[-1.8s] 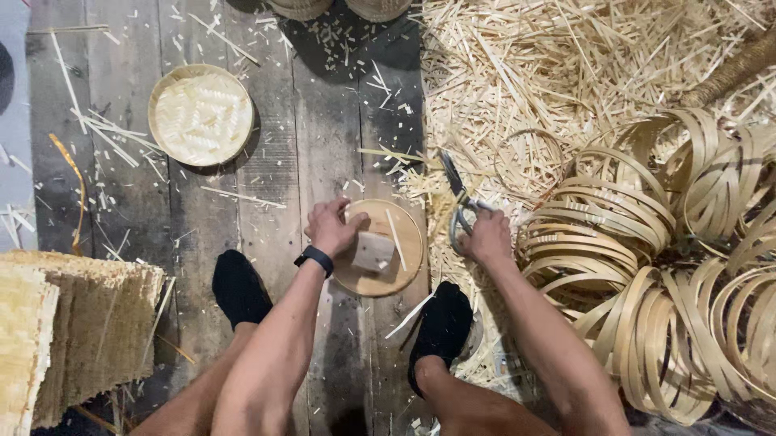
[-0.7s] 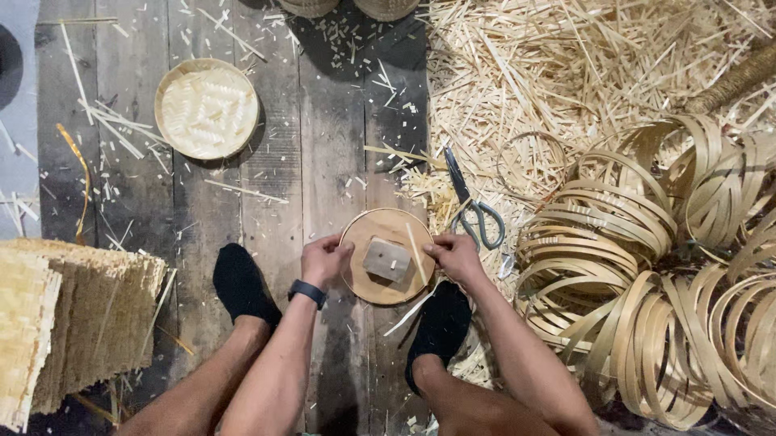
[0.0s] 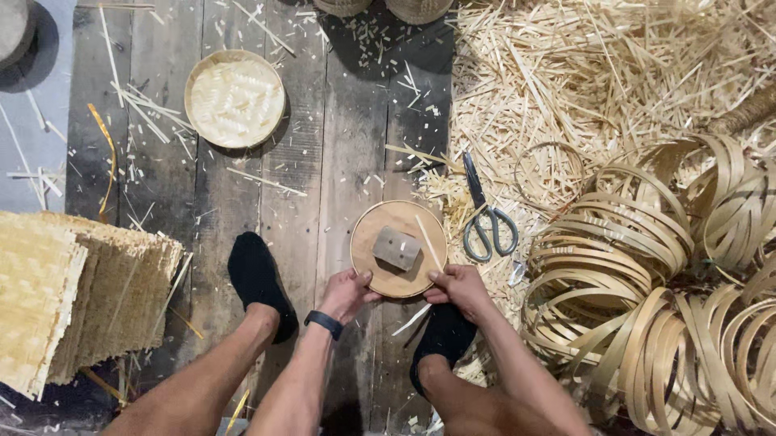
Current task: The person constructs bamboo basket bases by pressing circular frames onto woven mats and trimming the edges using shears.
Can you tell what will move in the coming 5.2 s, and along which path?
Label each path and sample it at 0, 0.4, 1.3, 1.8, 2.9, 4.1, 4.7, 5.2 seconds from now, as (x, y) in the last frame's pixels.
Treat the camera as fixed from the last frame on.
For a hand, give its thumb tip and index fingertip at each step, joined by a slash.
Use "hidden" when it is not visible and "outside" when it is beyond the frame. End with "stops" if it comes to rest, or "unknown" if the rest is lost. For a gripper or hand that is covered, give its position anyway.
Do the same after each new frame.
round wooden mold with block handle: (399, 248) (398, 248) (409, 229) (422, 221) (424, 232) (422, 284) (389, 270) (389, 270)
round woven bamboo tray: (399, 248) (398, 248) (401, 224) (417, 213) (396, 216) (338, 235) (382, 239) (383, 242)
left hand: (368, 271)/(374, 266) (370, 270)/(373, 269) (387, 242)/(383, 217) (387, 206)/(387, 196) (351, 201)/(354, 187) (287, 209)/(292, 202) (346, 199)/(344, 194) (418, 307)/(417, 275)
right hand: (431, 272)/(430, 275) (430, 270)/(425, 273) (397, 258)/(441, 210) (403, 237)/(432, 222) (430, 245)/(437, 234) (465, 271)/(459, 265) (439, 247)/(441, 236) (435, 276)/(435, 273)

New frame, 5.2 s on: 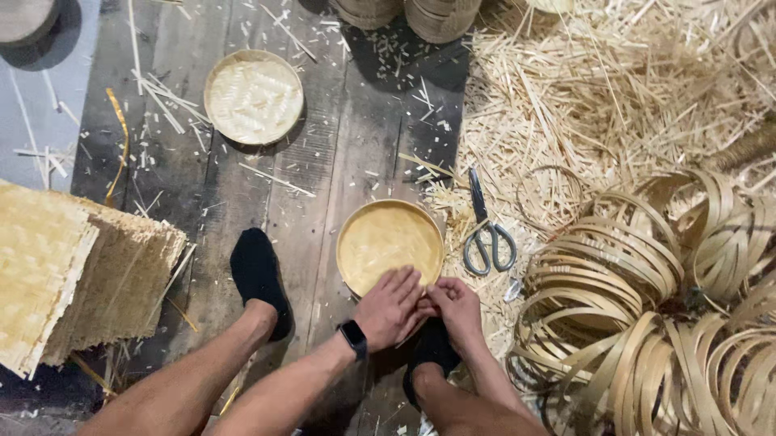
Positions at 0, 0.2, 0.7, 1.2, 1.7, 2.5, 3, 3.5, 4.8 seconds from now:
round woven bamboo tray: (389, 248) (400, 226) (240, 86) (249, 92) stops
square woven bamboo mat: (32, 274) (32, 274) (32, 274) (32, 274) (32, 274) (26, 255) outside (307, 170) (382, 242)
left hand: (417, 315)/(419, 284) (380, 292)/(394, 269) (256, 147)/(257, 125) (259, 150)/(263, 130) (152, 151)/(142, 122) (60, 302)/(40, 295) outside (294, 272)/(294, 261) (344, 242)/(337, 238)
right hand: (434, 287)/(434, 285) (442, 299)/(440, 297) (444, 311)/(444, 306) (444, 305)/(445, 301) (441, 296)/(441, 294) (442, 294)/(445, 294) (444, 289)/(447, 291) (461, 266)/(437, 267) (429, 260)/(439, 263)

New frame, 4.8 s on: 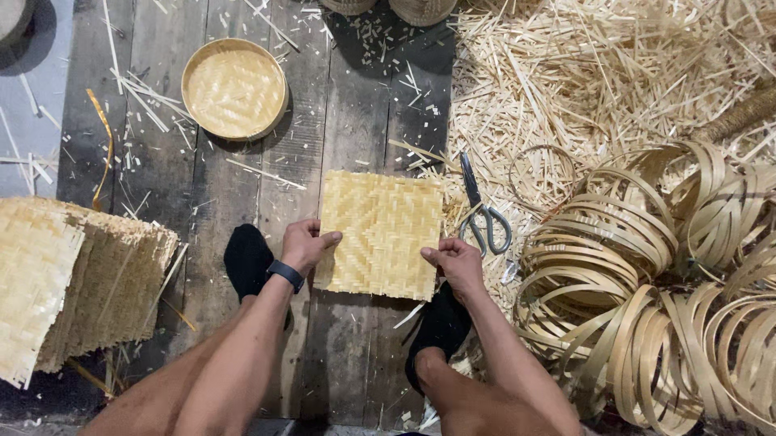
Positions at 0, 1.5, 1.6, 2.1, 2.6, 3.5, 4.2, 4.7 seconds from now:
bamboo hoop: hidden hidden hidden outside outside (421, 405) (409, 359) (390, 270)
left hand: (339, 235)/(332, 232) (376, 274)/(376, 277) (377, 274)/(379, 277) (414, 301)/(412, 306) (475, 301)/(464, 285) (354, 253)/(397, 327) (365, 247)/(384, 307) (328, 203)/(345, 224)
right hand: (426, 250)/(436, 252) (540, 241)/(542, 232) (669, 251)/(678, 251) outside outside (394, 325)/(398, 310) (377, 289)/(391, 268) (471, 215)/(444, 232)

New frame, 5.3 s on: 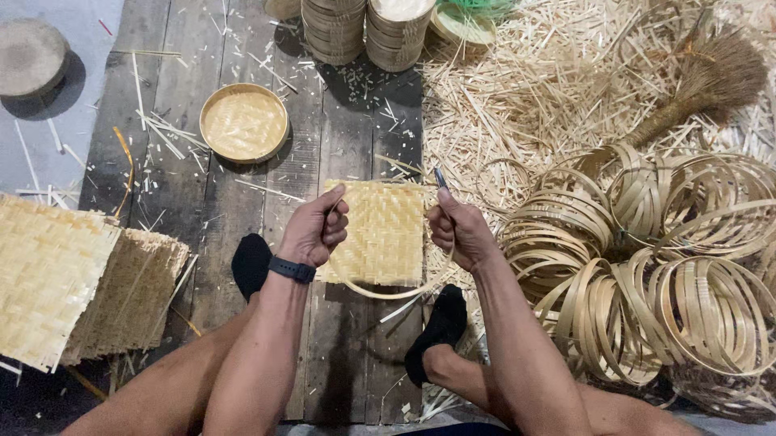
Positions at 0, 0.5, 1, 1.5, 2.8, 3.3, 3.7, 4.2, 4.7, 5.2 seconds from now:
bamboo hoop: (390, 240) (380, 201) (378, 211) (377, 234) (377, 234) (377, 238) (386, 229) stops
left hand: (337, 186)/(337, 207) (310, 190)/(318, 211) (309, 194)/(326, 199) (335, 230)/(331, 221) (337, 236)/(329, 229) (335, 239)/(326, 234) (359, 199)/(351, 189) (386, 196)/(385, 189) stops
right hand: (445, 192)/(442, 219) (453, 200)/(430, 216) (439, 207)/(426, 213) (417, 232)/(423, 226) (420, 226)/(425, 223) (418, 230)/(424, 227) (367, 269)/(377, 222) (362, 275)/(364, 233) (367, 268)/(366, 233) (368, 276)/(366, 238)

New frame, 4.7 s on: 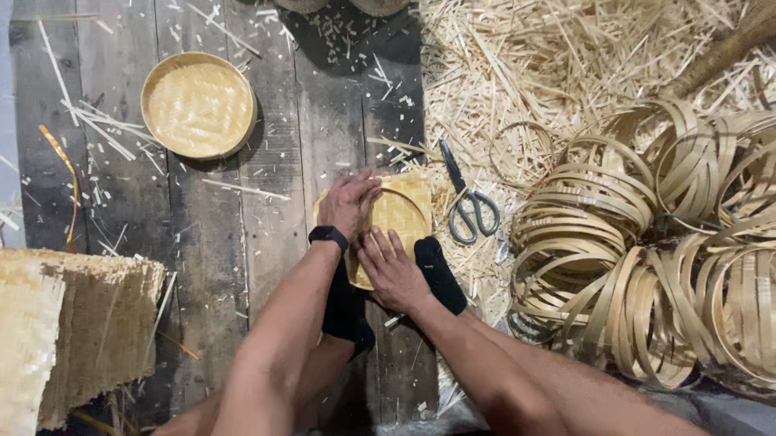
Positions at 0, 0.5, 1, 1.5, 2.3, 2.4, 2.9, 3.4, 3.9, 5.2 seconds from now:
left hand: (379, 192)/(377, 183) (376, 190)/(377, 182) (377, 191)/(377, 184) (378, 187)/(376, 186) (382, 178)/(372, 181) (382, 180)/(372, 184) (381, 181)/(372, 183) (335, 217)/(331, 218) (330, 218)/(331, 217) (349, 186)/(346, 198)
right hand: (365, 281)/(359, 243) (367, 288)/(360, 246) (360, 296)/(358, 251) (377, 239)/(379, 232) (406, 180)/(405, 183) (405, 180)/(404, 187) (402, 177)/(409, 186) (338, 194)/(362, 194) (339, 196)/(360, 194) (405, 186)/(404, 209)

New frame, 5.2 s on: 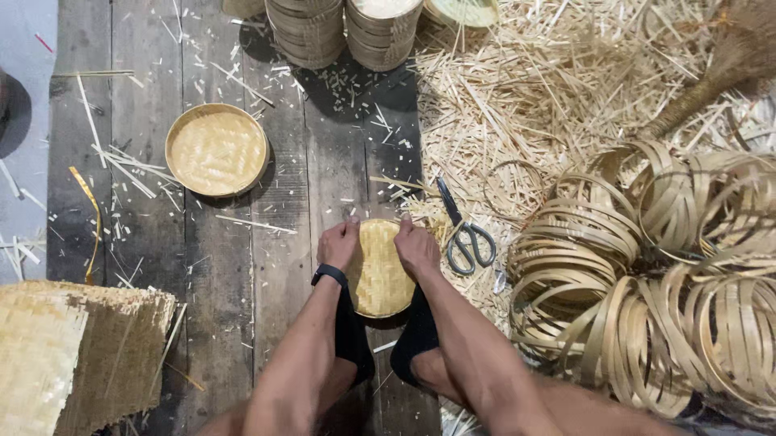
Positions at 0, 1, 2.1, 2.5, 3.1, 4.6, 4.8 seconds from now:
large metal shears: (461, 225) (455, 221) (509, 249) (471, 257) (459, 269) (440, 250) (440, 255)
round wooden mold with block handle: hidden (373, 267) (392, 256) (391, 255) (386, 258) (388, 267) (389, 270)
square woven bamboo mat: (380, 266) (373, 267) (390, 253) (390, 252) (385, 256) (388, 268) (389, 272)
left hand: (355, 218)/(353, 229) (406, 284)/(366, 242) (407, 280)/(407, 240) (404, 271)/(384, 231) (396, 273)/(373, 234) (390, 285)/(399, 249) (387, 294)/(396, 247)
right hand: (407, 217)/(408, 240) (462, 256)/(482, 237) (470, 274)/(480, 268) (456, 278)/(465, 276) (454, 279)/(475, 280) (456, 260)/(470, 244) (450, 257)/(460, 245)

